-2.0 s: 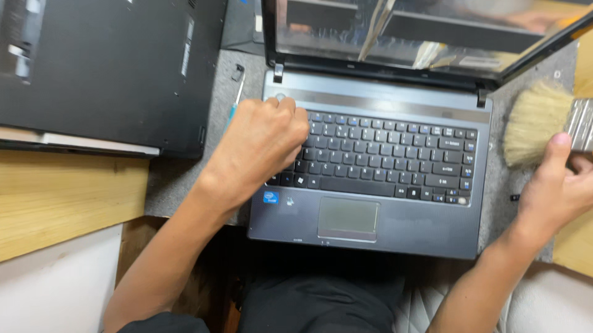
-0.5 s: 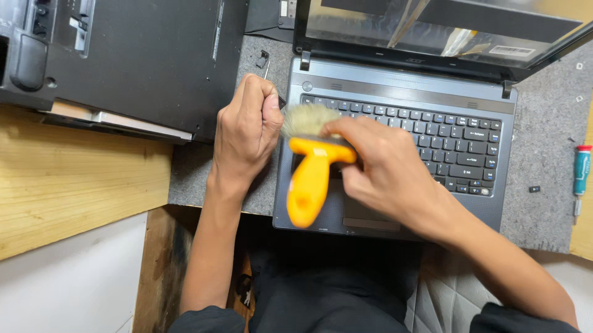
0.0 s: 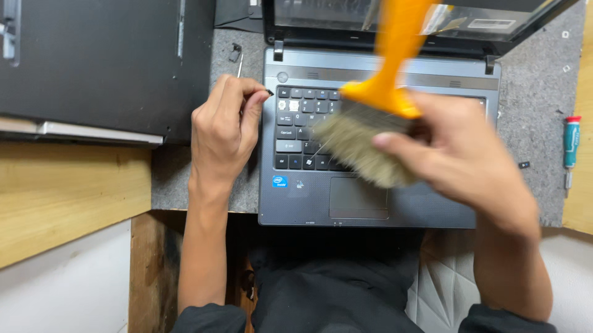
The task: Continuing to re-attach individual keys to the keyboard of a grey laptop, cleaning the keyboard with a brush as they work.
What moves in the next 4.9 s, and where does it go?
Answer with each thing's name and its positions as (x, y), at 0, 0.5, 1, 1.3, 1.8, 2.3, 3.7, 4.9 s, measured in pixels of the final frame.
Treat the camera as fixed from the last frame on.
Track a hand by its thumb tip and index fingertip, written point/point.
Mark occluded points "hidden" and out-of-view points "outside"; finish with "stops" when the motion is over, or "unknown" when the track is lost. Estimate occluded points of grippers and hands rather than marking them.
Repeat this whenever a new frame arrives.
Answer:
paintbrush with orange handle: (378, 106) (576, 81) (528, 90) (528, 90) (528, 90) (528, 90) (528, 90) (561, 85)
black keycap 1: (270, 92) (288, 104) (285, 107) (287, 104) hidden hidden hidden (290, 107)
black keycap 2: (309, 106) (309, 106) hidden hidden hidden hidden hidden (284, 87)
left hand: (261, 93)/(256, 102) (286, 105)/(281, 111) (285, 115)/(285, 120) (280, 113)/(283, 111) (276, 114)/(282, 117) (274, 113)/(284, 109) (276, 120)/(273, 119) (277, 96)/(275, 103)
right hand: (379, 143)/(367, 111) outside/(581, 122) (298, 108)/(296, 111) (309, 108)/(308, 113) (303, 105)/(294, 104) (299, 111)/(297, 113) (311, 109)/(306, 100) (577, 70)/(574, 79)

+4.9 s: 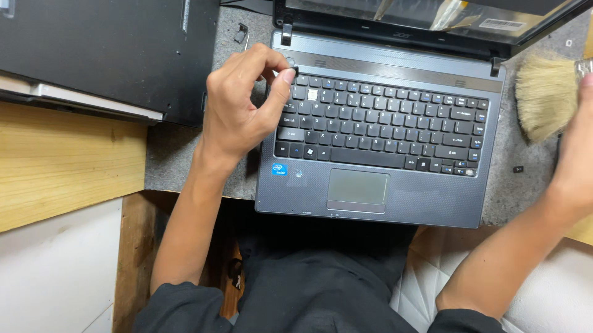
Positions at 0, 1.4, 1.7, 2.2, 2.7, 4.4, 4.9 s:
paintbrush with orange handle: (565, 91) (471, 83) (550, 92) (530, 99) stops
black keycap 2: (295, 70) (299, 79) (310, 88) (316, 93) hidden hidden hidden
left hand: (288, 78)/(284, 86) (295, 81)/(294, 81) (307, 90)/(306, 94) (317, 91)/(319, 94) (302, 84)/(303, 80) (315, 94)/(314, 110) (320, 91)/(314, 113)
right hand: (582, 77)/(576, 87) (451, 103)/(478, 74) (513, 103)/(549, 89) (353, 108)/(361, 100) (319, 92)/(317, 99) unknown

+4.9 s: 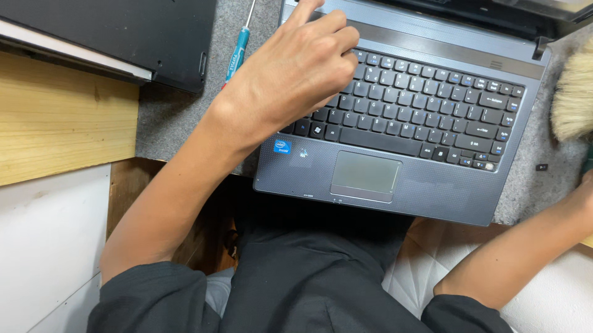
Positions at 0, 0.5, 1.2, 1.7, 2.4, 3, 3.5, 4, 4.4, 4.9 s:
paintbrush with orange handle: (574, 94) (570, 125) (354, 54) (377, 27) outside (592, 85) stops
black keycap 3: hidden hidden (310, 24) (315, 29) (336, 64) hidden hidden hidden hidden hidden
left hand: (331, 60)/(323, 85) (324, 52)/(322, 83) (297, 32)/(303, 30) (304, 32)/(308, 32) (317, 66)/(318, 80) (341, 64)/(339, 81) (323, 55)/(324, 57) (320, 72)/(321, 71) (326, 64)/(325, 65) (339, 84)/(325, 70)

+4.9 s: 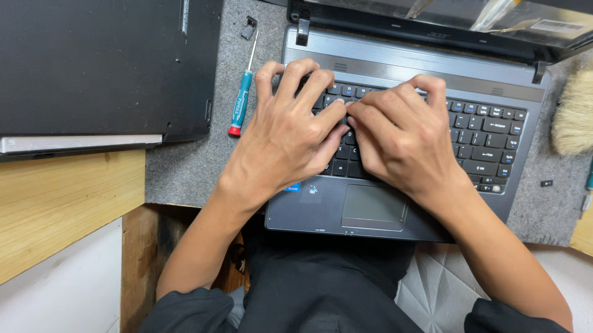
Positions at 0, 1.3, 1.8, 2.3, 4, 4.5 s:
paintbrush with orange handle: (574, 111) (574, 111) (574, 111) outside hidden outside
black keycap 4: hidden hidden (371, 87) (370, 97) (365, 96) (377, 110)
left hand: (346, 128)/(332, 117) (353, 105)/(345, 122) (361, 95)/(358, 95) (360, 100)/(359, 100) (362, 100)/(358, 105) (381, 113)/(370, 115)
right hand: (356, 115)/(351, 114) (393, 105)/(384, 121) unknown

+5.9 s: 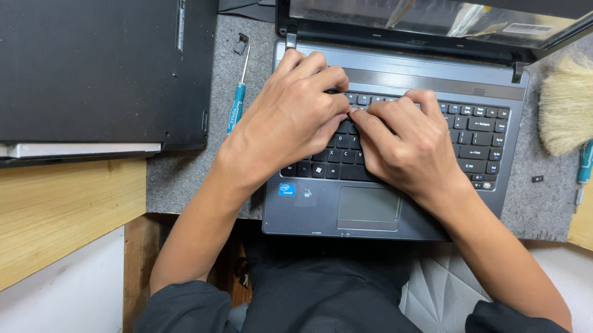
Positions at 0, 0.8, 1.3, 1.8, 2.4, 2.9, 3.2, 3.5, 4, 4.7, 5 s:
paintbrush with orange handle: (568, 105) (568, 105) (568, 105) (588, 104) (421, 118) (438, 102) (468, 94) (583, 110) (592, 104) stops
black keycap 5: hidden hidden hidden hidden (357, 91) (372, 83) (370, 88) (369, 102) (373, 115) (365, 117) hidden
left hand: (346, 112)/(334, 118) (340, 126)/(337, 126) (355, 102)/(345, 129) (352, 100)/(345, 136) (346, 89)/(343, 93) (364, 79)/(353, 87) (363, 81)/(353, 89) (368, 98)/(355, 105) (372, 118)/(367, 120) (363, 128)/(355, 119) (361, 120)/(350, 120)

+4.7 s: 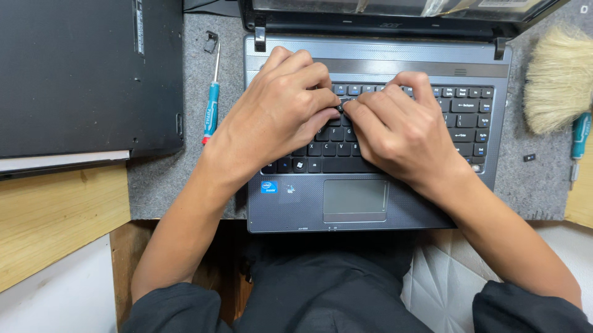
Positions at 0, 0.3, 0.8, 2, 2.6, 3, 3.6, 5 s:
paintbrush with orange handle: (563, 79) (563, 79) (563, 79) (563, 79) (563, 79) (563, 79) (563, 79) outside
left hand: (339, 119)/(330, 111) (336, 111)/(324, 113) (334, 106)/(325, 115) (338, 115)/(336, 104) (343, 112)/(328, 117) (335, 106)/(335, 98) (336, 117)/(332, 109) (354, 98)/(349, 113)
right hand: (356, 105)/(353, 112) (356, 106)/(352, 109) (351, 106)/(349, 106) (355, 111)/(350, 108) (353, 112)/(356, 115) (351, 115)/(349, 107) (357, 112)/(349, 109) outside

